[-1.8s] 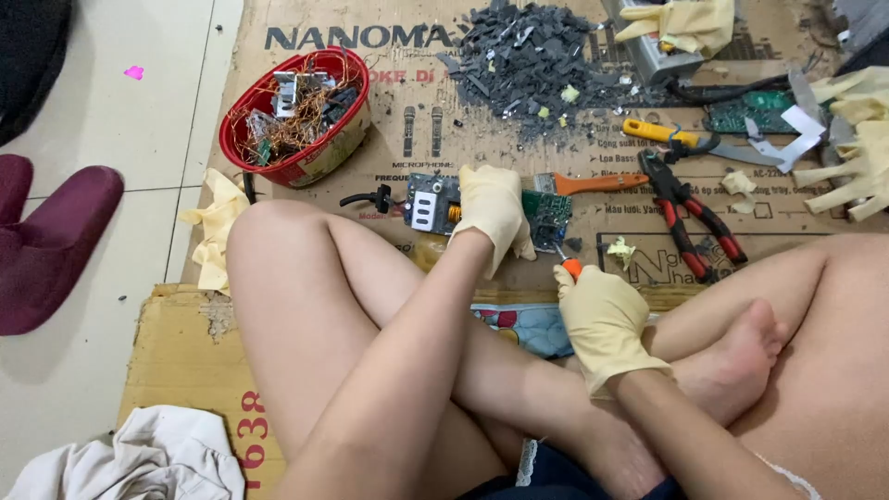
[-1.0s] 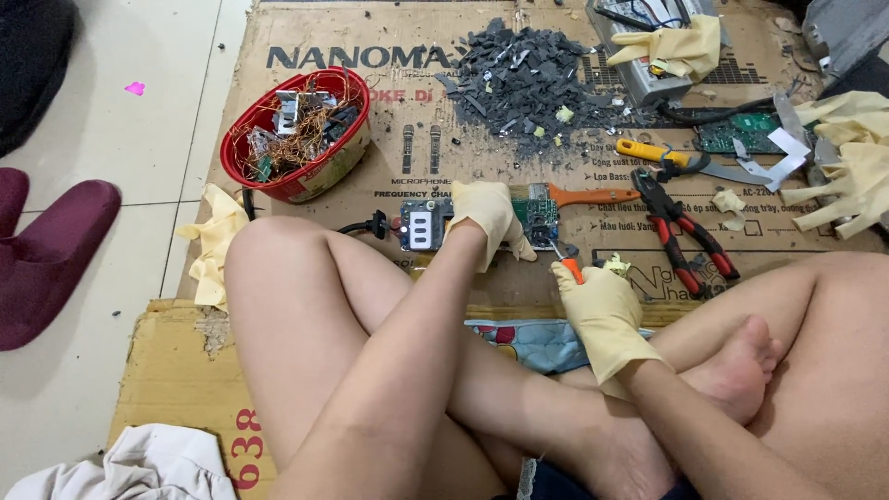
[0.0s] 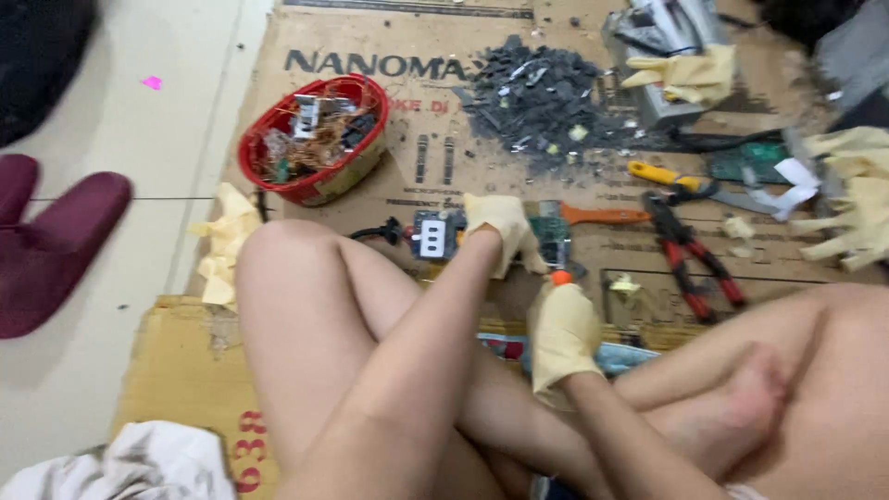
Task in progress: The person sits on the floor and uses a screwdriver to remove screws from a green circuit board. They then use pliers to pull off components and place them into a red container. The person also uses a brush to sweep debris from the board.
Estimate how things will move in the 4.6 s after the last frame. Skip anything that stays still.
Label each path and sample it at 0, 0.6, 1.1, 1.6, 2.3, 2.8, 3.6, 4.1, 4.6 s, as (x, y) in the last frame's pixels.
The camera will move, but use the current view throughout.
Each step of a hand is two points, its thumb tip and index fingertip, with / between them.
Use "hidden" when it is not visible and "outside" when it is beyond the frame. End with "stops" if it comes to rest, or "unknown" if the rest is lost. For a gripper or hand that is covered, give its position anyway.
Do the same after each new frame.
green circuit board with black cable: (492, 235) (492, 226) (484, 221) (447, 160) (443, 177) (441, 174) (446, 146) (447, 196) (462, 191)
orange and blue screwdriver: (561, 279) (624, 226) (627, 239) (620, 246) (590, 321) (539, 265) (594, 247) (550, 309) (628, 232)
left hand: (521, 246)/(512, 233) (527, 254)/(514, 231) (514, 209)/(514, 199) (452, 139)/(456, 147) (454, 185)/(456, 173) (454, 178)/(459, 173) (448, 144)/(456, 116) (470, 188)/(469, 171) (499, 175)/(483, 174)
right hand: (511, 288)/(531, 308) (617, 236)/(628, 241) (624, 246)/(620, 261) (616, 253)/(618, 261) (600, 337)/(597, 327) (530, 259)/(530, 289) (592, 251)/(595, 283) (549, 315)/(553, 335) (623, 237)/(614, 264)

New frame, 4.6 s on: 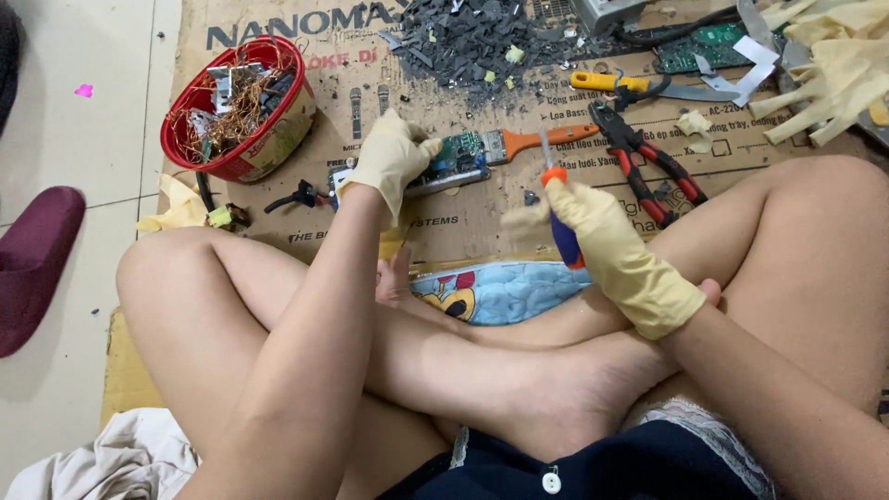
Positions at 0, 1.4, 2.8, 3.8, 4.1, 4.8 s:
green circuit board with black cable: (408, 168) (402, 173) (411, 163) (453, 220) (459, 219) (462, 229)
orange and blue screwdriver: (556, 181) (480, 304) (640, 138) (528, 245) (528, 245) (521, 250)
left hand: (442, 145)/(428, 146) (433, 217)/(399, 144) (435, 205)/(416, 149) (495, 255)/(459, 189) (477, 260)/(466, 196) (482, 265)/(464, 209)
right hand: (551, 186)/(547, 218) (504, 325)/(495, 298) (609, 146)/(585, 145) (512, 256)/(527, 233) (522, 245)/(529, 249) (527, 271)/(531, 277)

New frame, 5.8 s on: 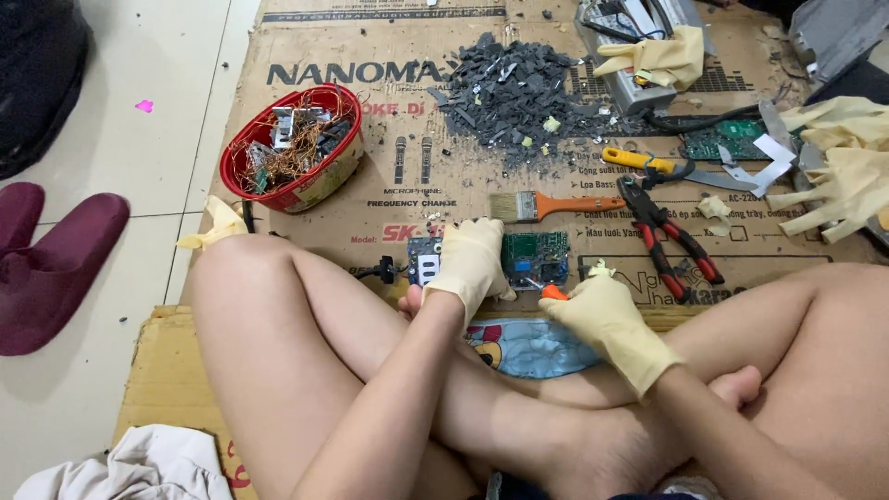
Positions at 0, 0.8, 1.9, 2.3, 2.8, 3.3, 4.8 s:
orange and blue screwdriver: (554, 294) (547, 303) (539, 313) (551, 290) (540, 273) (540, 276) (554, 298)
left hand: (501, 296)/(494, 242) (534, 244)/(488, 241) (437, 230)/(409, 195) stops
right hand: (541, 309)/(563, 311) (546, 323)/(572, 322) (541, 329)/(547, 341) (540, 290)/(579, 321) (528, 267)/(571, 274) (523, 267)/(558, 283) (544, 303)/(584, 325)

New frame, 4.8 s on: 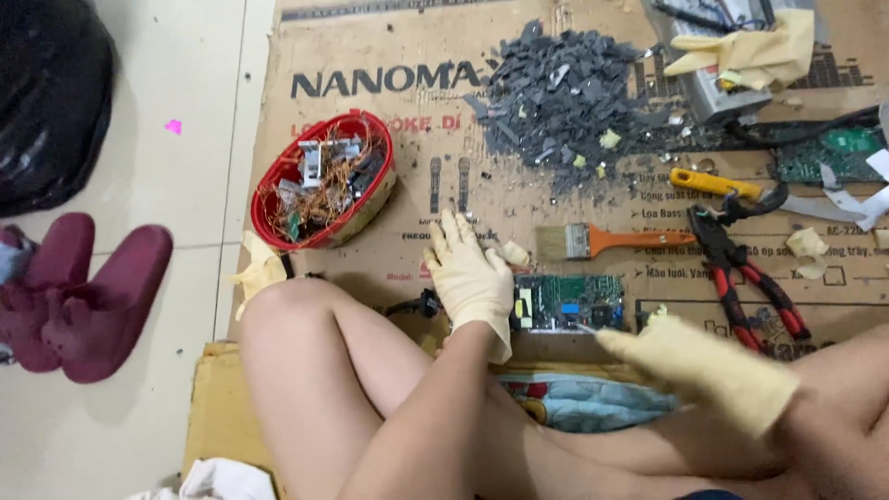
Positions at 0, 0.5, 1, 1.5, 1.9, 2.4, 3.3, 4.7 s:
orange and blue screwdriver: (614, 340) (595, 339) (575, 327) (584, 338) (587, 355) (586, 332) (602, 330) (618, 335)
left hand: (490, 253)/(454, 216) (495, 252)/(457, 217) (494, 251)/(453, 217) (507, 250)/(456, 217) (506, 252)/(463, 214) (495, 258)/(457, 220) stops
right hand: (603, 342)/(648, 376) (585, 328)/(610, 373) (560, 324)/(599, 348) (572, 327)/(586, 369) (576, 347)/(591, 394) (570, 317)/(598, 360) (599, 327)/(622, 357) (606, 333)/(647, 371)

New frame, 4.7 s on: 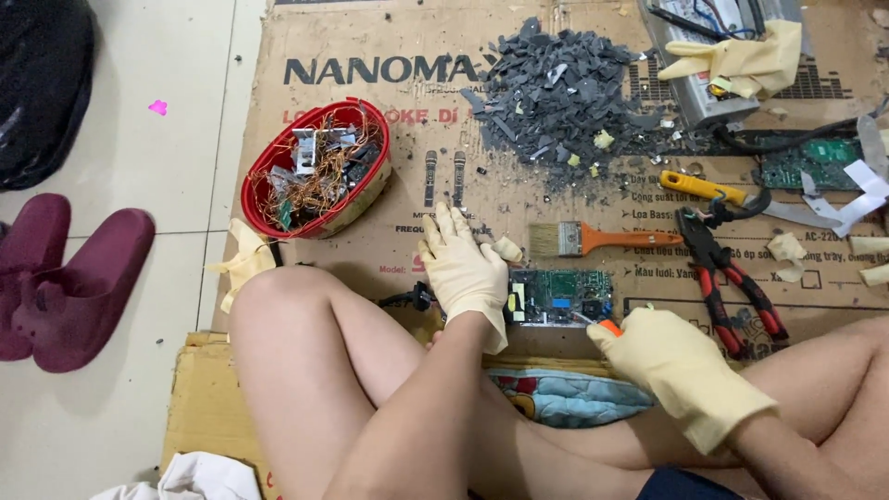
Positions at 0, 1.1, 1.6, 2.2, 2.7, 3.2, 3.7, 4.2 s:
green circuit board with black cable: (522, 297) (520, 297) (522, 297) (522, 296) (523, 294) (525, 295) (529, 295) (532, 282)
orange and blue screwdriver: (610, 331) (586, 324) (582, 330) (596, 337) (606, 326) (621, 289) (659, 308) (663, 315)
left hand: (484, 248)/(448, 210) (485, 252)/(450, 213) (482, 246)/(446, 209) (481, 248)/(446, 210) (487, 248)/(452, 210) (489, 247)/(454, 209) (525, 250)/(481, 224) (509, 325)/(521, 253)
right hand: (598, 329)/(637, 366) (577, 330)/(601, 345) (569, 335)/(595, 360) (575, 340)/(607, 365) (589, 329)/(626, 348) (611, 295)/(633, 318) (648, 305)/(658, 340) (650, 317)/(656, 329)

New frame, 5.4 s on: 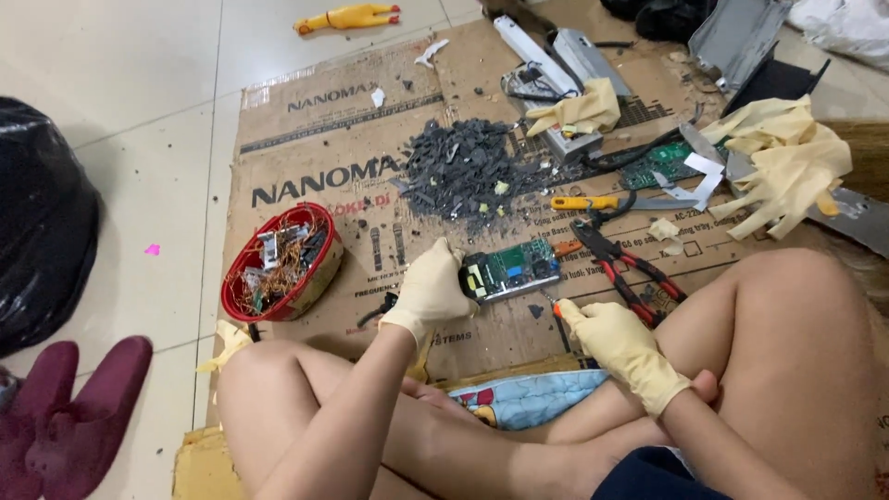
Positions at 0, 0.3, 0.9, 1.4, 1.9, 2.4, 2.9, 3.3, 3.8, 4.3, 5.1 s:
green circuit board with black cable: (483, 278) (477, 296) (488, 311) (489, 315) (490, 317) (491, 316) (491, 313) (491, 314) (486, 315) stops
orange and blue screwdriver: (563, 311) (608, 270) (552, 329) (549, 328) (542, 330) (542, 334) (540, 334) (538, 329) (529, 330) (531, 345) (538, 329)
left hand: (469, 310)/(460, 267) (469, 330)/(454, 279) (466, 281)/(458, 294) (468, 286)/(459, 296) (468, 288)/(459, 296) (466, 289)/(459, 295) (464, 286)/(456, 291) (464, 286)/(458, 293) (481, 263)/(451, 252) (475, 267)/(448, 247) (477, 262)/(453, 244)
right hand: (557, 302)/(575, 342) (607, 274)/(603, 302) (551, 326)/(563, 353) (549, 317)/(553, 350) (544, 322)/(547, 352) (541, 330)/(548, 363) (534, 334)/(543, 364) (532, 328)/(541, 358) (524, 333)/(535, 351) (521, 358)/(528, 371) (530, 344)/(547, 363)

